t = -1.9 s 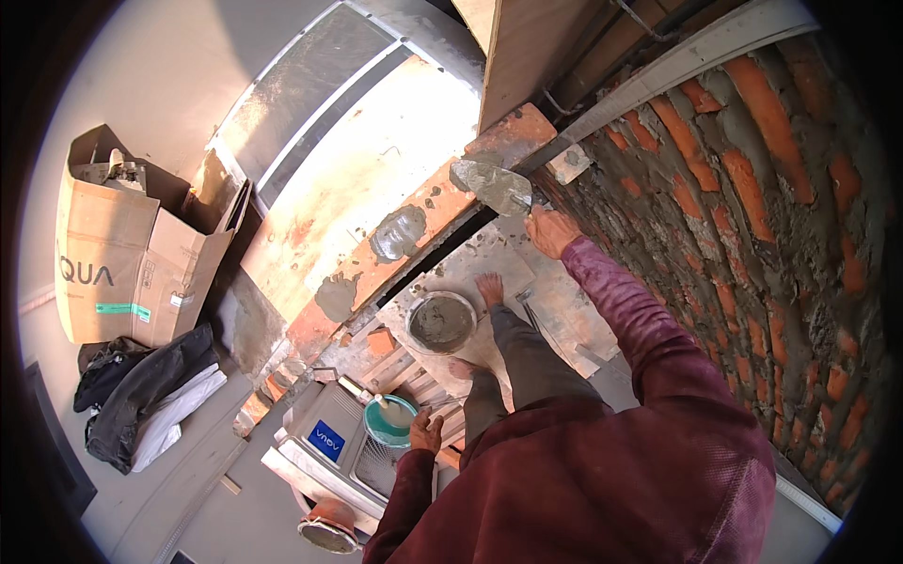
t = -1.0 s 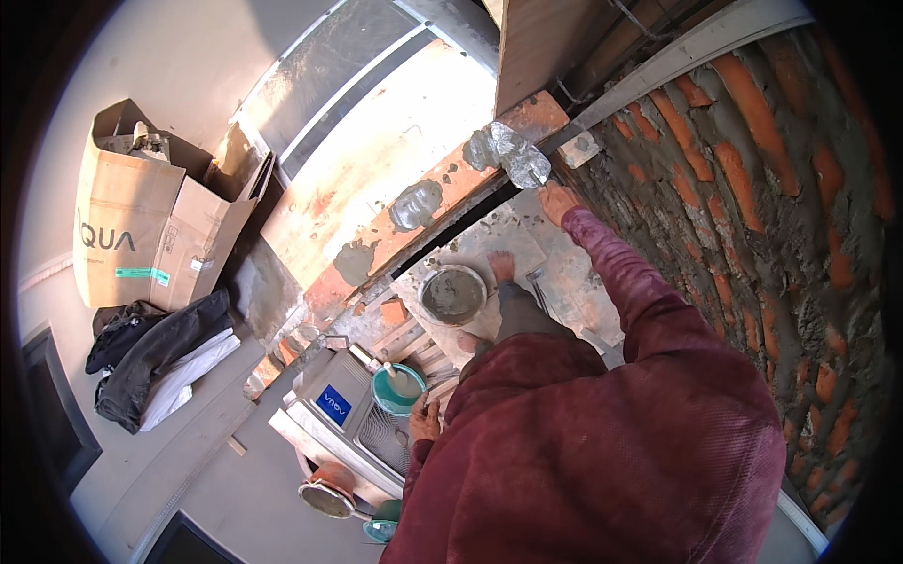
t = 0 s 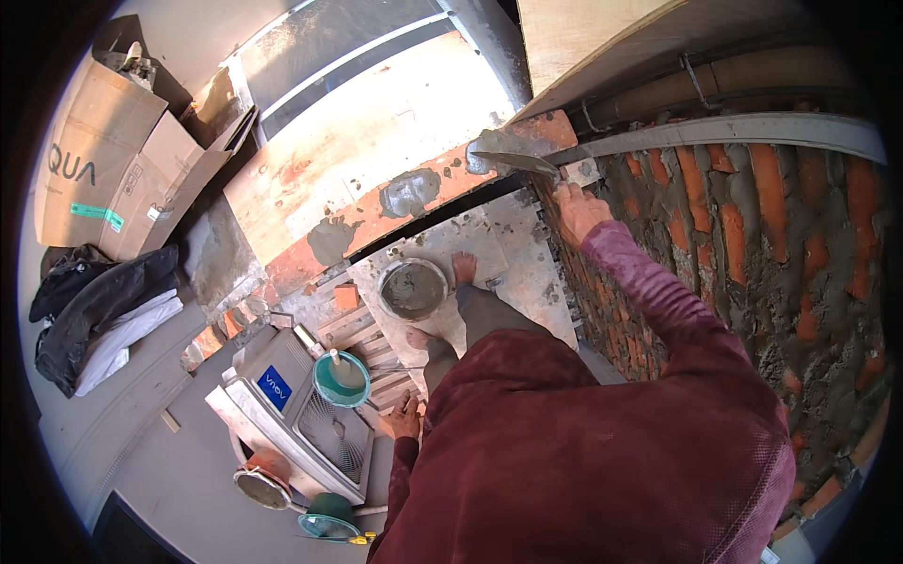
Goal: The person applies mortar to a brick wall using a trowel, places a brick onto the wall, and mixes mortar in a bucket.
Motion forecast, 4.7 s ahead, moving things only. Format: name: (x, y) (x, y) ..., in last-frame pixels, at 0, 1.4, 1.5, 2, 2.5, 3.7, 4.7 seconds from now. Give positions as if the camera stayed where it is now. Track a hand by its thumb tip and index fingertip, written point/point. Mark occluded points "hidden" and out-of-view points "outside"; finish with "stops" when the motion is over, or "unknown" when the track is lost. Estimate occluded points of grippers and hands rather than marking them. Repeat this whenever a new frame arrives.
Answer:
large steel trowel with wooden handle: (529, 165) (477, 117) (476, 109) (493, 135) (496, 128) (500, 128) (498, 239)
left hand: (413, 397)/(406, 388) (475, 205)/(472, 176) (475, 204)/(472, 176) (477, 206)/(473, 179) (473, 208)/(472, 179) (472, 208)/(473, 181) (391, 419)/(397, 395)
right hand: (564, 211)/(566, 190) (527, 156)/(514, 124) (522, 157)/(513, 126) (533, 160)/(524, 139) (528, 153)/(517, 130) (534, 157)/(537, 145) (506, 258)/(492, 271)

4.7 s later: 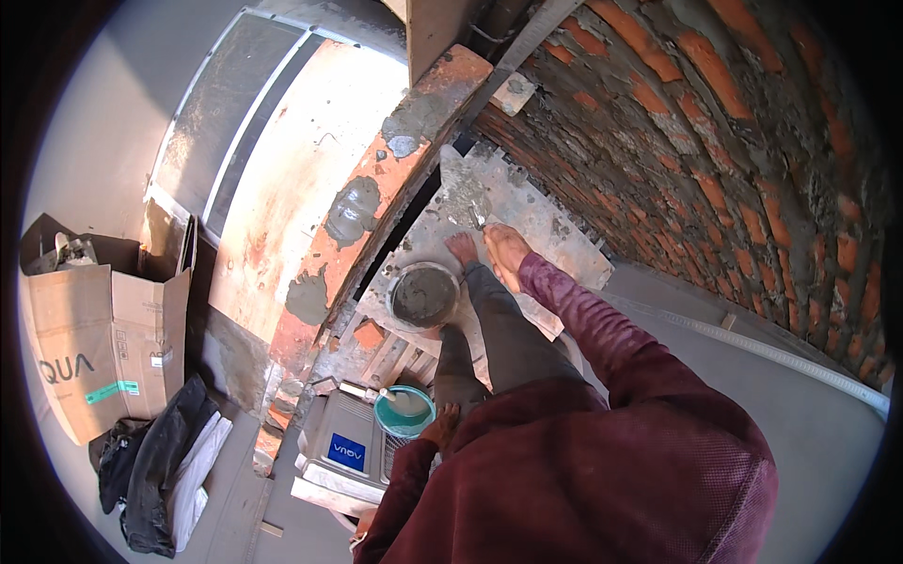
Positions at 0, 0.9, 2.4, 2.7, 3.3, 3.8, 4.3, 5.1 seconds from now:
large steel trowel with wooden handle: (470, 206) (382, 96) (333, 120) (365, 134) (372, 129) (330, 183) (309, 226) (338, 272)
left hand: (464, 431)/(458, 405) (446, 400)/(442, 390) (441, 187)/(408, 162) (432, 188)/(409, 163) (432, 187)/(411, 163) (482, 249)/(446, 226) (509, 360)/(501, 360) (505, 393)/(499, 388)
right hand: (488, 221)/(482, 241) (422, 102)/(421, 93) (372, 118)/(377, 105) (382, 122)/(388, 114) (389, 105)/(390, 101) (372, 180)/(372, 173) (329, 220)/(334, 212) (370, 270)/(347, 270)

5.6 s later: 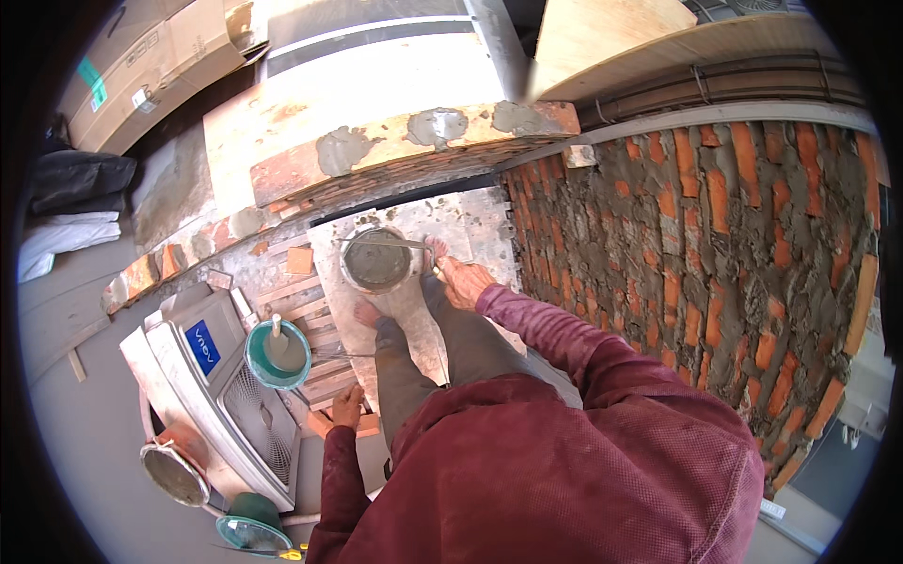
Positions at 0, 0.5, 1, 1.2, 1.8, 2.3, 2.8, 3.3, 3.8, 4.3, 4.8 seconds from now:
large steel trowel with wooden handle: (405, 244) (392, 244) (392, 267) (390, 241) (411, 260) (390, 265) (406, 271) (363, 241) (362, 223) (382, 232) (398, 238)
teal plastic water bucket: (278, 354) (278, 354) (278, 354) (278, 354) (278, 354) (278, 354) (278, 354) (275, 349) (264, 326) (279, 290) (311, 283)
small trowel with white-tipped handle: (277, 330) (277, 330) (277, 330) (277, 330) (277, 330) (277, 330) (277, 330) (277, 323) (285, 317) (299, 306) (325, 312)
left hand: (358, 388)/(360, 384) (412, 376)/(399, 370) (430, 384)/(414, 375) (421, 384)/(408, 375) (413, 384)/(401, 374) (417, 381)/(399, 372) (328, 345)/(332, 346) (302, 359)/(299, 357) (273, 364)/(270, 356) (260, 334)/(258, 327) (283, 317)/(280, 310)
right hand: (452, 281)/(447, 265) (418, 261)/(416, 248) (420, 280)/(418, 269) (406, 266)/(407, 256) (411, 294)/(412, 279) (401, 287)/(400, 273) (417, 302)/(418, 295) (390, 274)/(388, 264) (387, 266)/(386, 245) (397, 275)/(398, 255) (405, 278)/(407, 261)

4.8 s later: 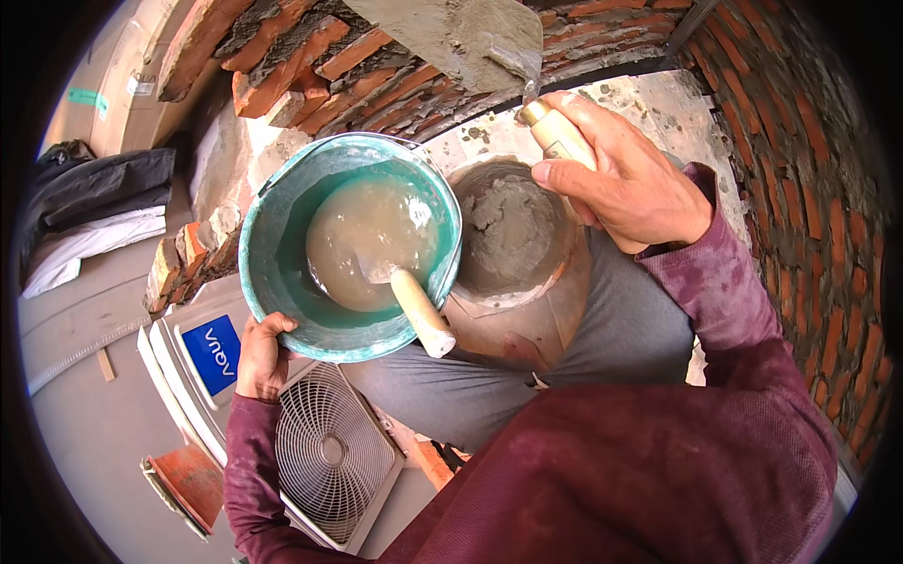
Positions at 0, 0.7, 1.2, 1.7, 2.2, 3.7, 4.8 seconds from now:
large steel trowel with wooden handle: (480, 42) (478, 39) (468, 46) (470, 46) (475, 48) (534, 199) (556, 181)
teal plastic water bucket: (351, 247) (353, 252) (358, 251) (360, 251) (362, 256) (326, 315) (313, 317)
white mortar bucket: (508, 233) (508, 233) (508, 233) (508, 233) (508, 233) (508, 233) (535, 218)
small trowel with white-tipped handle: (412, 302) (414, 307) (419, 307) (422, 305) (425, 307) (334, 284) (317, 291)
left hand: (289, 319)/(288, 304) (287, 323)/(287, 311) (290, 320)/(294, 309) (293, 318)/(295, 307) (297, 324)/(298, 313) (338, 346)/(344, 337) (457, 244)/(447, 232)
right hand: (543, 169)/(542, 127) (546, 176)/(542, 129) (536, 178)/(538, 147) (547, 205)/(541, 168) (548, 188)/(548, 151) (580, 238)/(567, 215) (574, 215)/(569, 203)

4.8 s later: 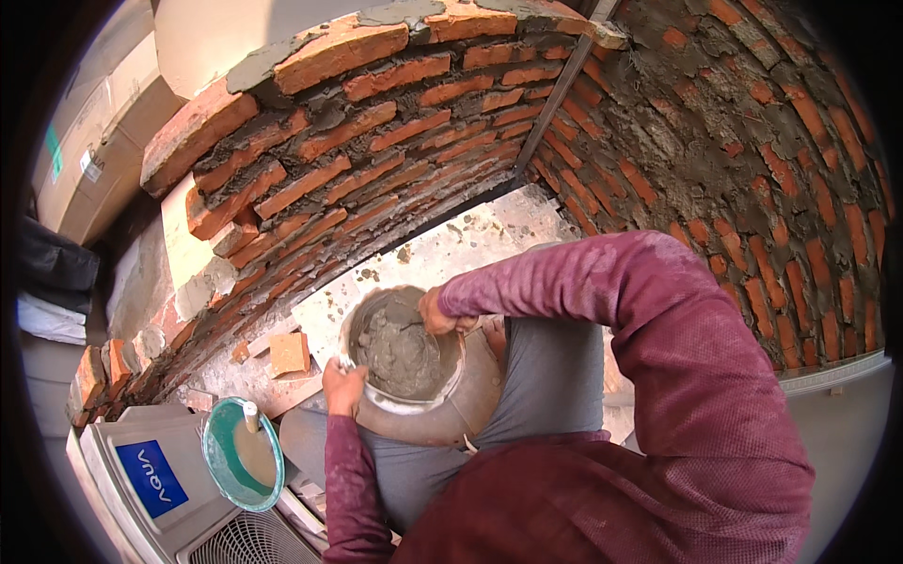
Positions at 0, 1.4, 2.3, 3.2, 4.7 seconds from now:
large steel trowel with wooden handle: (412, 319) (369, 333) (393, 362) (395, 345) (374, 333)
white mortar bucket: (404, 348) (371, 334) (366, 339) (373, 333) (372, 335)
left hand: (346, 386)/(335, 379) (322, 330)/(316, 319) (323, 335)/(313, 330) (338, 319)/(328, 313) (325, 326)/(313, 327)
right hand: (433, 342)/(426, 333) (403, 331)/(414, 329) (421, 372)/(422, 369) (427, 344)/(434, 338) (400, 331)/(408, 339)

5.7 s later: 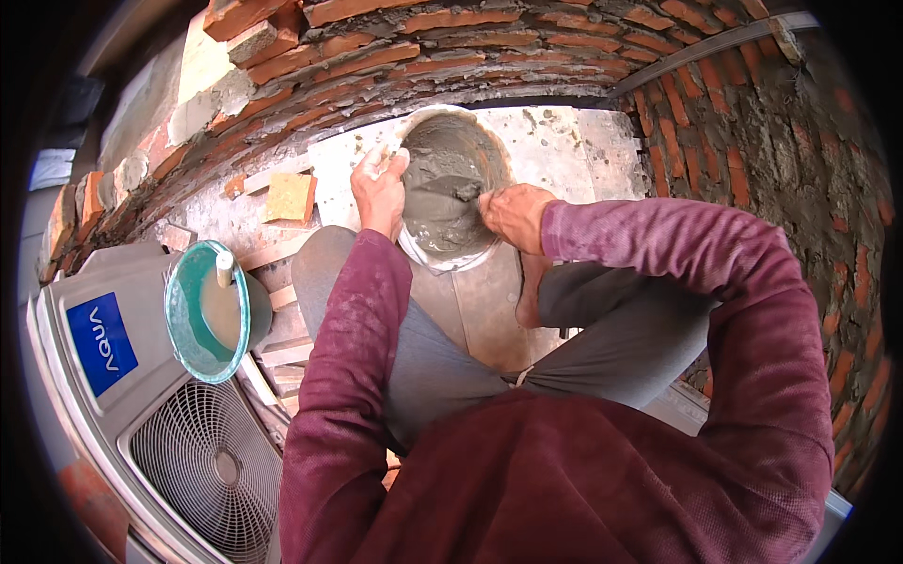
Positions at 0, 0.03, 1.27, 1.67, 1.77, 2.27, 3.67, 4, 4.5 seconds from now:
large steel trowel with wooden handle: (454, 190) (457, 195) (458, 179) (653, 62) (724, 30) hidden (773, 15) (778, 10) (529, 179)
white mortar bucket: (449, 188) (448, 188) (399, 216) (419, 197) stops
left hand: (406, 152)/(398, 141) (403, 152)/(395, 141) (311, 212)/(317, 213) (363, 454)/(358, 433) (361, 513)/(355, 488) (263, 563)/(265, 527) outside/(482, 472) (469, 551)/(450, 482) (347, 281)/(326, 266)
right hand: (505, 220)/(503, 219) (510, 220)/(506, 218) (539, 213)/(530, 206) (736, 204)/(711, 191) (789, 147)/(766, 148) unknown

